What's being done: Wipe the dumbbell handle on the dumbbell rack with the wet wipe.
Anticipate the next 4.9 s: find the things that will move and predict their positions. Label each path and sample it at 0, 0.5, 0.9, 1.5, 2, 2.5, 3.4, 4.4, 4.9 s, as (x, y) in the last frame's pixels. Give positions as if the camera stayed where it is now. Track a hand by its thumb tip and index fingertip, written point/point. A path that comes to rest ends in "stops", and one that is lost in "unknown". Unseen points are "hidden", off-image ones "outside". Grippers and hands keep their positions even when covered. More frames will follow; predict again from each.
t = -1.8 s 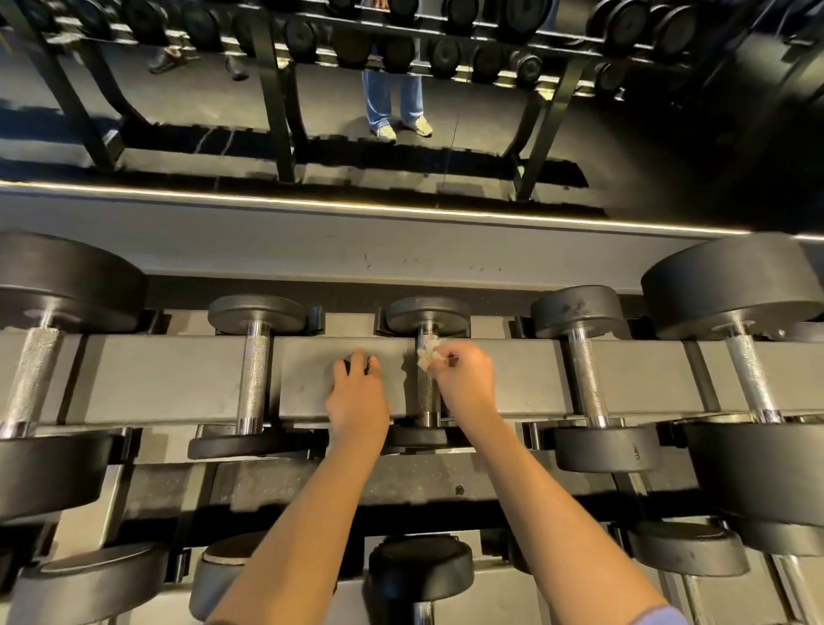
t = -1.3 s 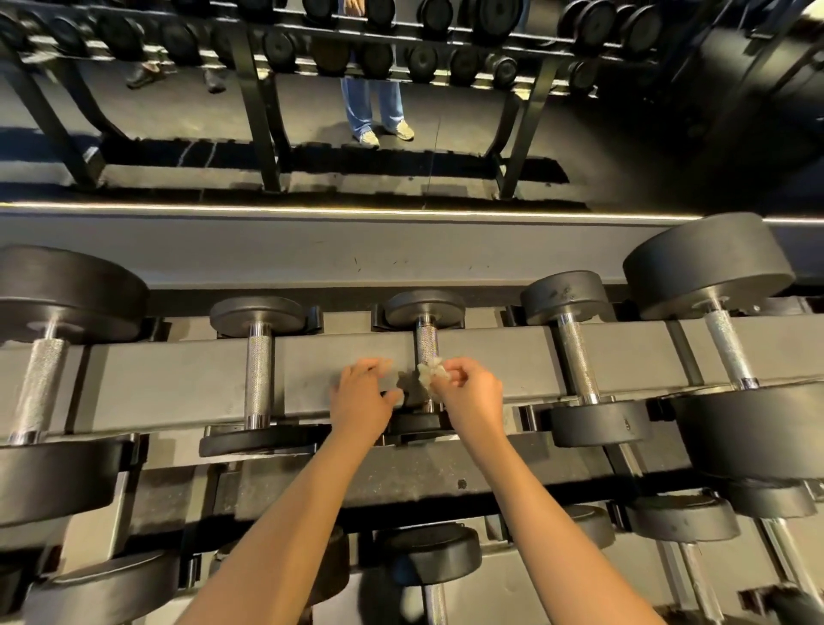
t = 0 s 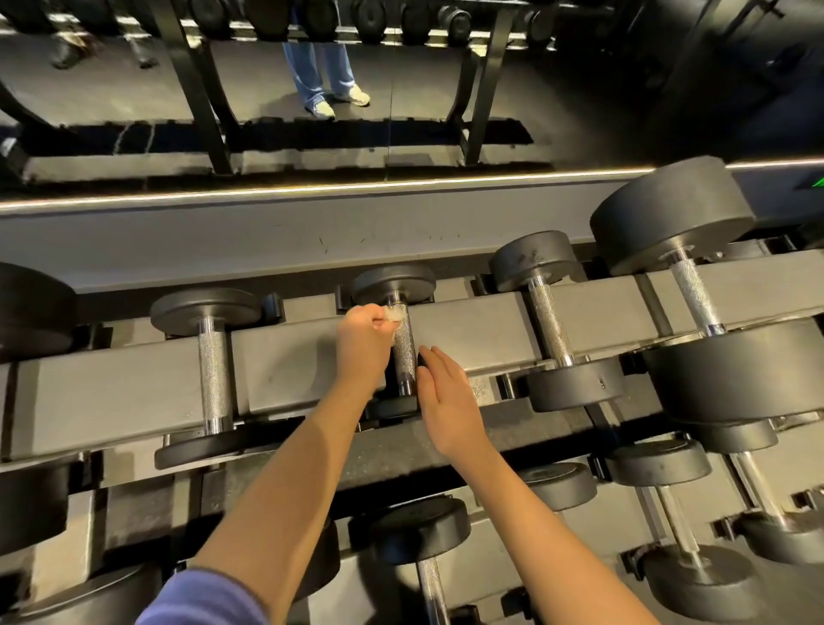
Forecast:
crumpled white wet wipe: (394, 313) (394, 333) (387, 338) (411, 373) (519, 492) (565, 568) (558, 537) (573, 581) (589, 541)
left hand: (387, 321)/(389, 331) (396, 339)/(391, 352) (390, 340)/(391, 344) (410, 376)/(411, 374) (518, 493)/(517, 489) (566, 572)/(567, 570) (556, 533)/(559, 551) (575, 570)/(579, 601) (568, 542)/(555, 512)
right hand: (423, 366)/(420, 343) (422, 368)/(420, 348) (422, 369)/(420, 349) (431, 396)/(435, 374) (575, 518)/(562, 499) (596, 598)/(595, 582) (597, 581)/(582, 571) (602, 588)/(584, 576) (582, 539)/(587, 536)

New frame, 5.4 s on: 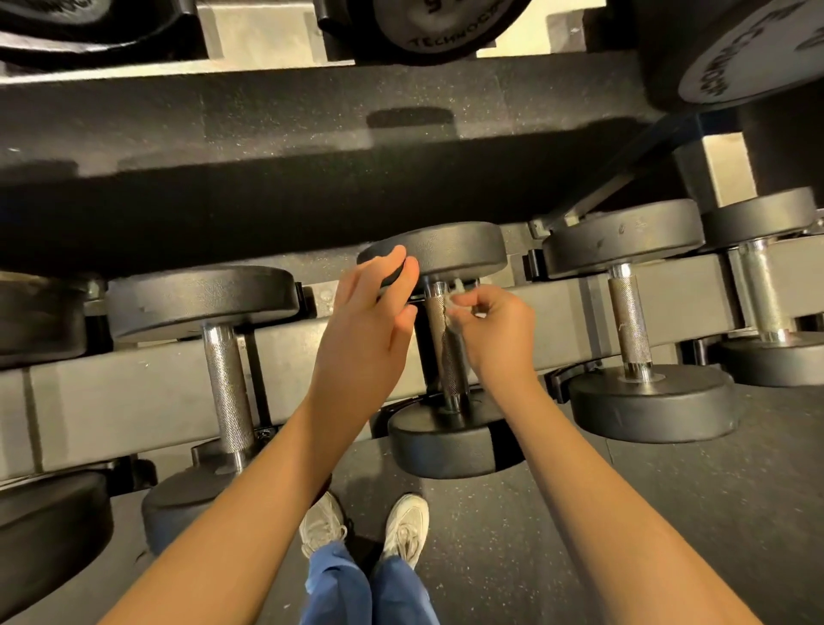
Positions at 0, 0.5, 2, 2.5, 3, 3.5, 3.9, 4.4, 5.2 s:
crumpled white wet wipe: (456, 300) (453, 301) (456, 359) (385, 383) (244, 357) (213, 342) (215, 343) (214, 383) (211, 387)
left hand: (400, 302)/(401, 257) (398, 302)/(403, 255) (403, 305)/(404, 258) (254, 339)/(248, 290) (145, 339)/(134, 282) (139, 353)/(144, 293) (142, 353)/(140, 288) (146, 355)/(138, 289) (152, 357)/(138, 295)
right hand: (454, 308)/(451, 305) (451, 297)/(454, 279) (453, 361)/(462, 369) (384, 380)/(388, 385) (245, 358)/(243, 343) (214, 338)/(213, 340) (217, 339)/(212, 345) (221, 380)/(223, 391) (212, 388)/(213, 382)

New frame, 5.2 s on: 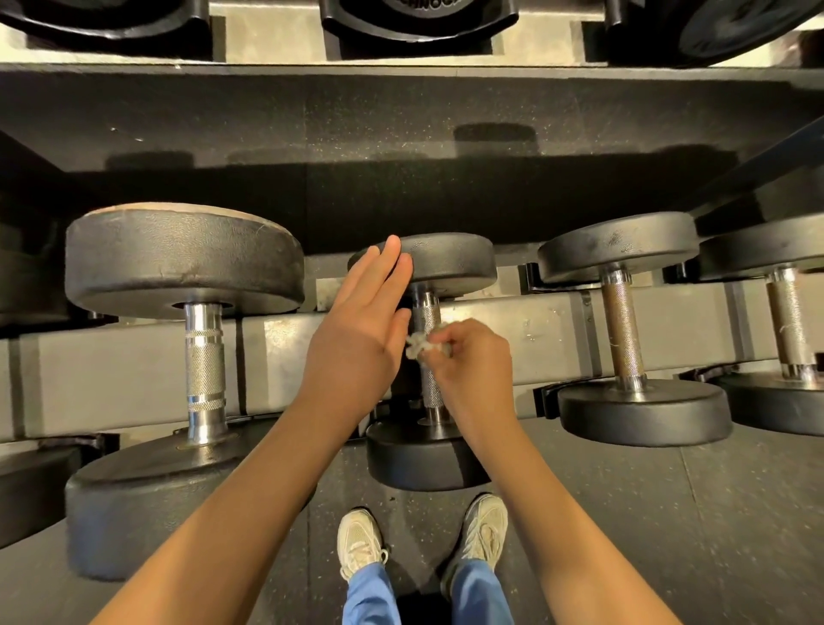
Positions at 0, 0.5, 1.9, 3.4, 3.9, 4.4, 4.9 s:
crumpled white wet wipe: (421, 345) (431, 357) (415, 354) (189, 334) (188, 336) (186, 382) (179, 398)
left hand: (401, 309)/(400, 252) (433, 365)/(435, 327) (423, 354)/(421, 356) (180, 333)/(184, 333) (178, 335)/(173, 348) (186, 373)/(175, 384) (178, 399)/(184, 380)
right hand: (422, 346)/(424, 341) (444, 354)/(440, 346) (474, 369)/(456, 373) (203, 397)/(222, 391) (227, 399)/(198, 431) (228, 403)/(192, 443) (175, 395)/(160, 391)

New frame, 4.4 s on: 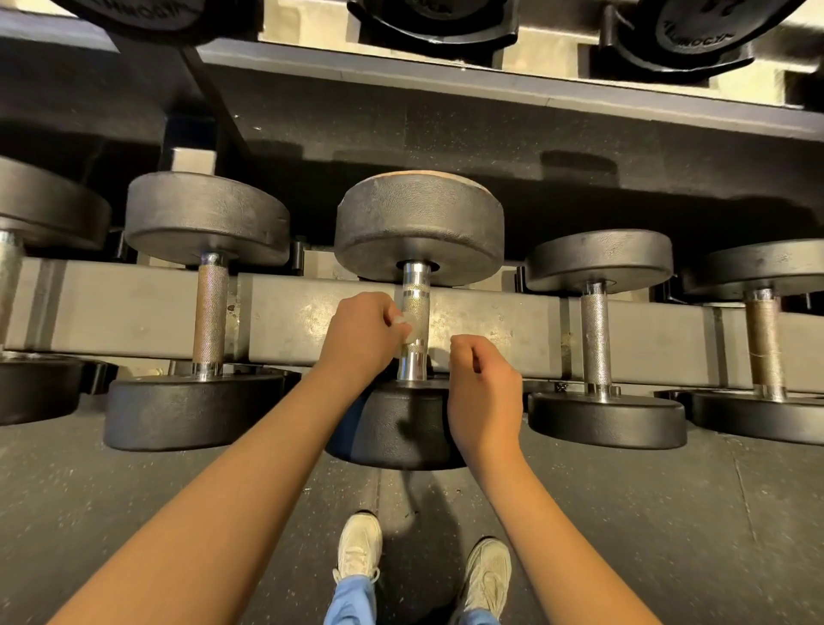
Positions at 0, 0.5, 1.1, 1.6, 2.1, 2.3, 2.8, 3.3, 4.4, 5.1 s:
crumpled white wet wipe: (404, 327) (424, 335) (421, 317) (420, 321) (407, 347) (412, 360) (462, 226) outside outside outside
left hand: (402, 321)/(399, 328) (417, 337)/(425, 322) (382, 242)/(389, 202) (380, 247)/(391, 203) (382, 245)/(390, 201) (383, 241)/(389, 200) (376, 174)/(379, 135) outside outside outside
right hand: (463, 346)/(448, 370) (427, 331)/(416, 326) (427, 316)/(428, 321) (425, 318)/(429, 318) (421, 350)/(426, 357) (423, 360)/(428, 365) (463, 234)/(483, 207) outside outside outside

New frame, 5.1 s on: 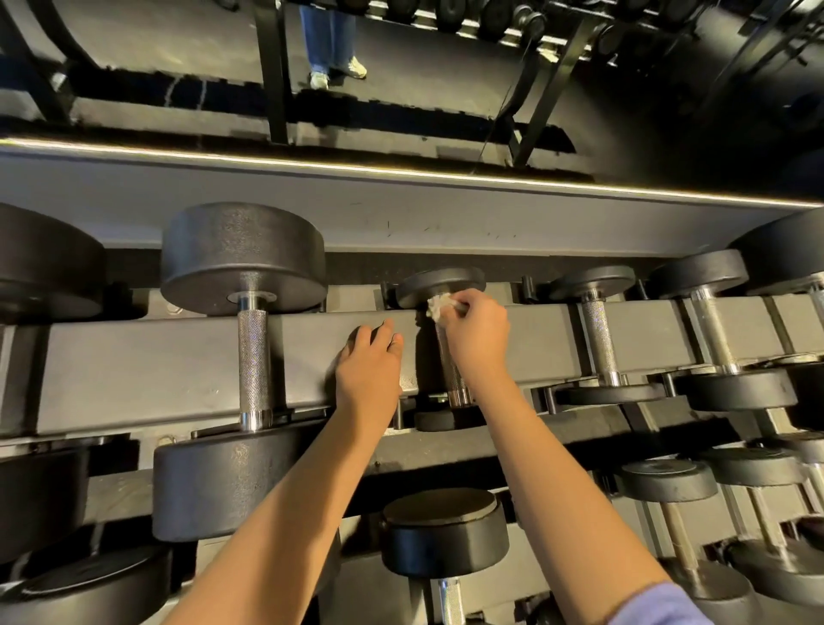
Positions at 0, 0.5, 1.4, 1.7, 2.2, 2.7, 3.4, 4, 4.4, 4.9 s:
crumpled white wet wipe: (439, 307) (444, 343) (451, 378) (452, 352) (433, 327) (432, 311) (444, 352) (346, 348) (251, 337) (221, 329)
left hand: (393, 372)/(397, 324) (392, 375)/(398, 321) (400, 374)/(400, 327) (460, 365)/(455, 350) (440, 327)/(441, 328) (437, 314)/(438, 312) (449, 349)/(453, 358) (347, 355)/(342, 346) (247, 341)/(225, 324) (218, 324)/(223, 317)
right hand: (450, 305)/(454, 296) (453, 341)/(455, 334) (462, 375)/(462, 372) (465, 352)/(455, 342) (467, 359)/(467, 337) (468, 357)/(462, 341) (474, 357)/(464, 343) (466, 361)/(459, 351) (367, 363)/(352, 354) (267, 359)/(268, 370)

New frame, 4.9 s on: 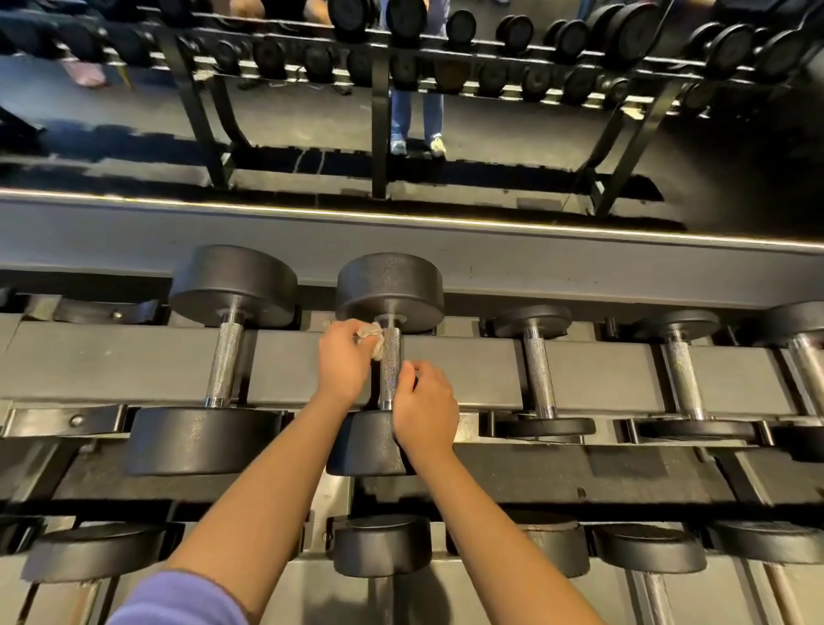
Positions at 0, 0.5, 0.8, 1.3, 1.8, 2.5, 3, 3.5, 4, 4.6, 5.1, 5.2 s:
crumpled white wet wipe: (372, 339) (381, 339) (381, 328) (381, 330) (382, 346) (383, 394) (397, 372) (387, 366) (392, 324) (396, 324) (398, 333) (399, 345)
left hand: (372, 335)/(373, 330) (382, 345)/(381, 368) (384, 319)/(383, 322) (383, 324)/(384, 325) (385, 343)/(385, 345) (387, 395)/(384, 399) (395, 360)/(400, 369) (371, 309)/(367, 275) stops
right hand: (409, 360)/(403, 371) (414, 360)/(405, 369) (415, 361)/(404, 376) (417, 362)/(410, 369) (419, 363)/(413, 371) (420, 366)/(414, 371) (400, 370)/(397, 370) (395, 369)/(392, 371) (396, 330)/(395, 321) (399, 323)/(400, 326) (395, 331)/(398, 333) (398, 347)/(400, 357)

